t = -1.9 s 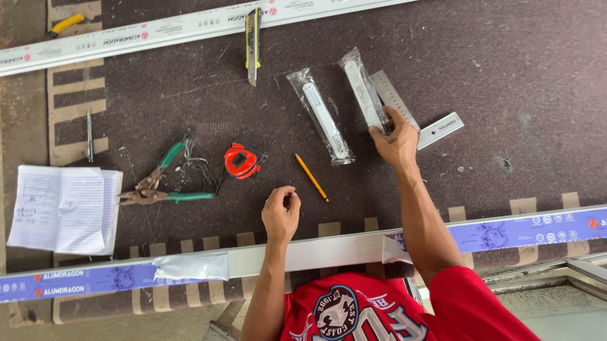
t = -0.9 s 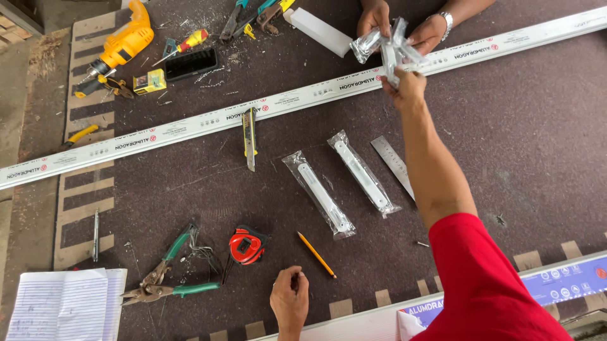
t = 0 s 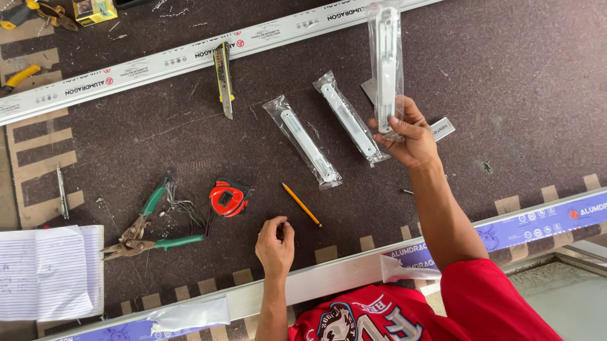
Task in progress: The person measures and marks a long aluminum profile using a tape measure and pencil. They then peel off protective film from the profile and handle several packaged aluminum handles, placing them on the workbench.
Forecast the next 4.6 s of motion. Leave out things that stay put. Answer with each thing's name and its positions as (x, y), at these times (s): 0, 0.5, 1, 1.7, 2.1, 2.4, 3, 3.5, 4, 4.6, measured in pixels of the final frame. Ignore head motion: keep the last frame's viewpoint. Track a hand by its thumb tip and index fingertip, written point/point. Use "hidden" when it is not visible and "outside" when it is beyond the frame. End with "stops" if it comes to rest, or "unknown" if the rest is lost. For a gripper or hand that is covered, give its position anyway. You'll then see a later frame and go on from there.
slim white handle in clear plastic: (386, 72) (372, 85) (353, 108) stops
slim white handle in clear plastic: hidden hidden hidden outside (408, 54) (393, 85) (308, 194) (295, 209) (297, 207) (298, 203)
left hand: (287, 223)/(285, 220) (287, 223)/(285, 220) (286, 223)/(284, 220) (287, 222)/(284, 218) (287, 221)/(285, 217) (288, 219)/(287, 216) (313, 201)/(309, 191) (300, 214)/(296, 206) (308, 224)/(297, 208) (316, 228)/(305, 207)
right hand: (390, 118)/(393, 99) (388, 123)/(388, 108) (359, 151)/(367, 130) (412, 20)/(416, 10) (411, 106)/(421, 110) (408, 147)/(419, 152) (344, 239)/(349, 238) (325, 245)/(322, 215) (325, 239)/(322, 219) (325, 236)/(323, 217)

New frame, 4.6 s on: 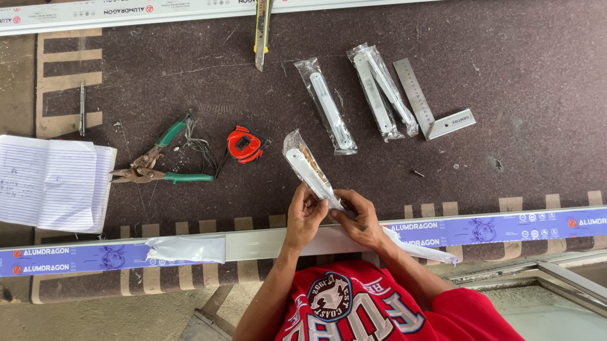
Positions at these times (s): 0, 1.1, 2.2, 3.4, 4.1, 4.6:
slim white handle in clear plastic: (312, 174) (311, 176) (309, 177) (308, 176) (305, 173) (316, 162)
left hand: (325, 201)/(318, 180) (326, 202)/(318, 181) (324, 202)/(318, 183) (323, 202)/(313, 179) (314, 187)/(310, 175) (323, 175)/(306, 158)
right hand: (331, 212)/(333, 194) (330, 211)/(331, 194) (330, 211)/(330, 194) (329, 213)/(328, 193) (415, 107)/(402, 107) outside

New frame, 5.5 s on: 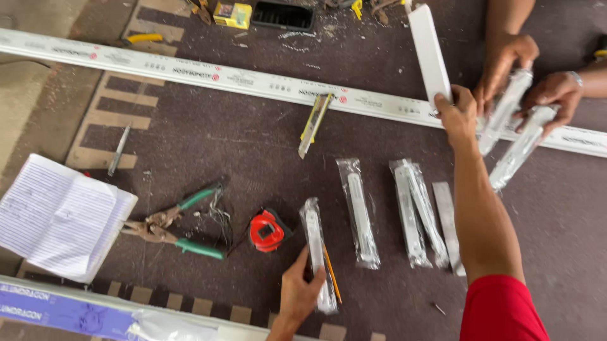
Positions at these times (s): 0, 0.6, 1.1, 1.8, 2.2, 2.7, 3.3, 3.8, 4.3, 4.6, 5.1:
slim white handle in clear plastic: (318, 256) (328, 269) stops
long white cardboard box: (430, 57) outside outside (590, 330) outside stops
wide white latch handle in plastic bag: hidden hidden (383, 309) outside (367, 324) (340, 308) (340, 319) (335, 337) (329, 331) (333, 317) (333, 313)
left hand: (323, 268)/(309, 246) (325, 258)/(338, 247) (370, 289)/(385, 281) (391, 340)/(396, 321) outside/(391, 317) (306, 311)/(325, 281) (287, 327)/(313, 299) outside/(299, 310) (319, 340)/(316, 308) (319, 320)/(322, 278) (318, 313)/(322, 268)
right hand: (439, 99)/(451, 90) outside/(448, 319) outside outside outside/(452, 322) (399, 329)/(389, 319) (410, 315)/(396, 314) outside/(398, 338) outside/(363, 337) outside/(362, 338) outside/(366, 340)

